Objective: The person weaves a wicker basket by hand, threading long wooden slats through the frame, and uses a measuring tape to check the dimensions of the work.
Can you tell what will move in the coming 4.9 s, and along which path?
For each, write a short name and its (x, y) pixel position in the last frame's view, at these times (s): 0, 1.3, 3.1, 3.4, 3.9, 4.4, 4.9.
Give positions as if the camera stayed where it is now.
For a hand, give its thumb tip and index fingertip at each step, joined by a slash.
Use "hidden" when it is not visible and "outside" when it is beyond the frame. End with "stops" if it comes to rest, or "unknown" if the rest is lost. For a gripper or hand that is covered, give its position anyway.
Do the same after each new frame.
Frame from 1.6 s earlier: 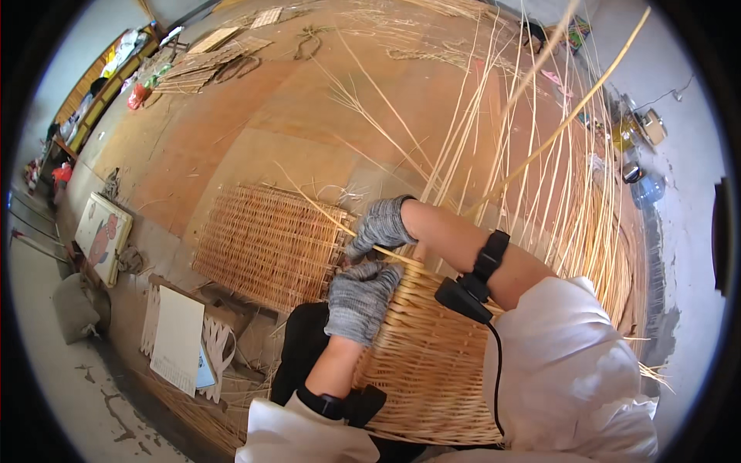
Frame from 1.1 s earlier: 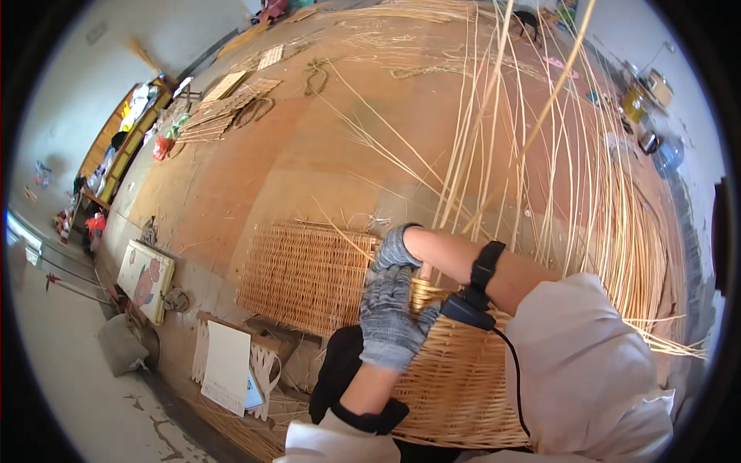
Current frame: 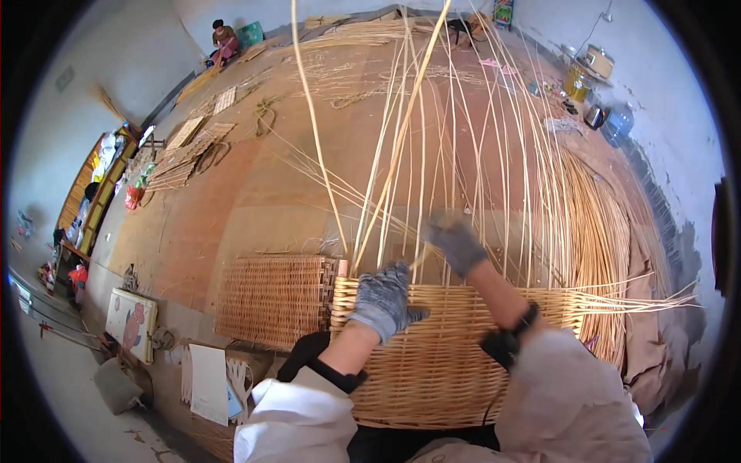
wicker panel with long upright stakes: (440, 351) (458, 350) (433, 341) (424, 353) (413, 351) (428, 354) (442, 351)
long wicker weaving strand: (426, 250) (544, 289) (556, 294) hidden hidden hidden hidden
long wicker weaving strand: (402, 133) (402, 133) (402, 133) (402, 133) (345, 109) (427, 260) (490, 282)
left hand: (425, 307)/(400, 265) (469, 300)/(454, 270) (556, 315)/(548, 282) (340, 298)/(315, 281) (379, 294)/(368, 267) (371, 267)/(377, 271) (364, 271)/(355, 259)
right hand: (429, 237)/(426, 231) (523, 242)/(519, 242) (589, 274)/(597, 260) (441, 251)/(447, 263) (326, 235)/(332, 238) (450, 241)/(449, 245) (485, 274)/(484, 269)

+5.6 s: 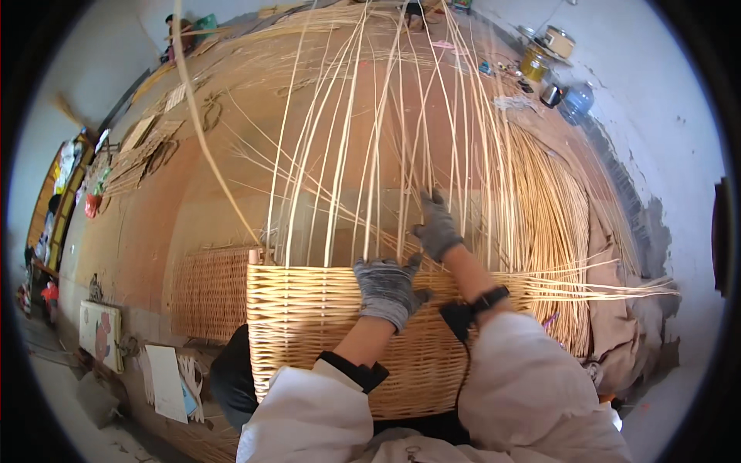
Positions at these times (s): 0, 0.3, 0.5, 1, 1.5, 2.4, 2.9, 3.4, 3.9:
wicker panel with long upright stakes: (388, 336) (361, 335) (377, 330) (364, 330) (349, 338) (338, 339) (362, 344) (364, 338) (379, 339)
long wicker weaving strand: (486, 273) (468, 268) (523, 274) (502, 278) hidden hidden hidden hidden hidden
long wicker weaving strand: (203, 145) (203, 145) (203, 145) (203, 145) (215, 129) (269, 191) (310, 261) (306, 185) (441, 254)
left hand: (431, 294)/(415, 260) (450, 297)/(441, 260) (473, 298)/(460, 263) (499, 298)/(492, 278) (291, 274)/(268, 244) (271, 255)/(278, 258) (280, 274)/(277, 267) (344, 287)/(317, 254) (339, 250)/(334, 249)
right hand: (417, 209)/(422, 199) (461, 245)/(464, 234) (479, 208)/(485, 192) (521, 265)/(534, 254) (255, 225)/(261, 203) (280, 173)/(282, 178) (358, 228)/(347, 225) (322, 208)/(324, 194) (421, 248)/(417, 242)

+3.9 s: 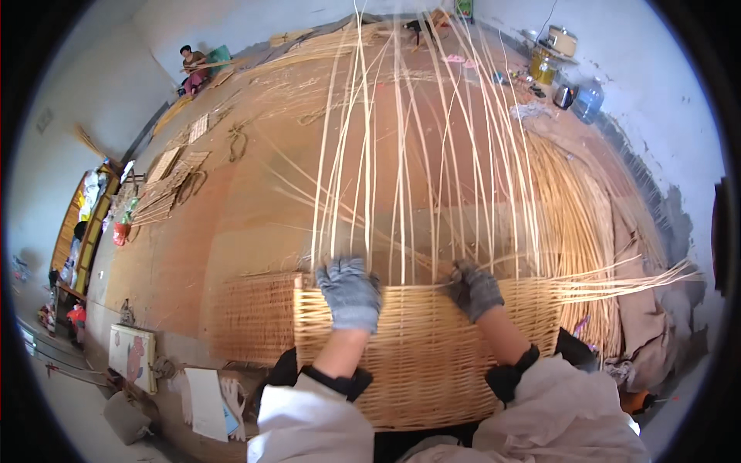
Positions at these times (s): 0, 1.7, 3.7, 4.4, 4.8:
wicker panel with long upright stakes: (423, 351) (398, 351) (403, 341) stops
measuring tape: hidden hidden (412, 279) (460, 279) (459, 277)
long wicker weaving strand: (480, 266) (551, 279) hidden hidden hidden
left hand: (382, 268)/(377, 267) (515, 299)/(497, 272) (243, 277)/(248, 285) (252, 261)/(254, 267) (250, 263)/(250, 271)
right hand: (460, 261)/(456, 256) (557, 276)/(554, 260) (564, 272)/(567, 267) stops

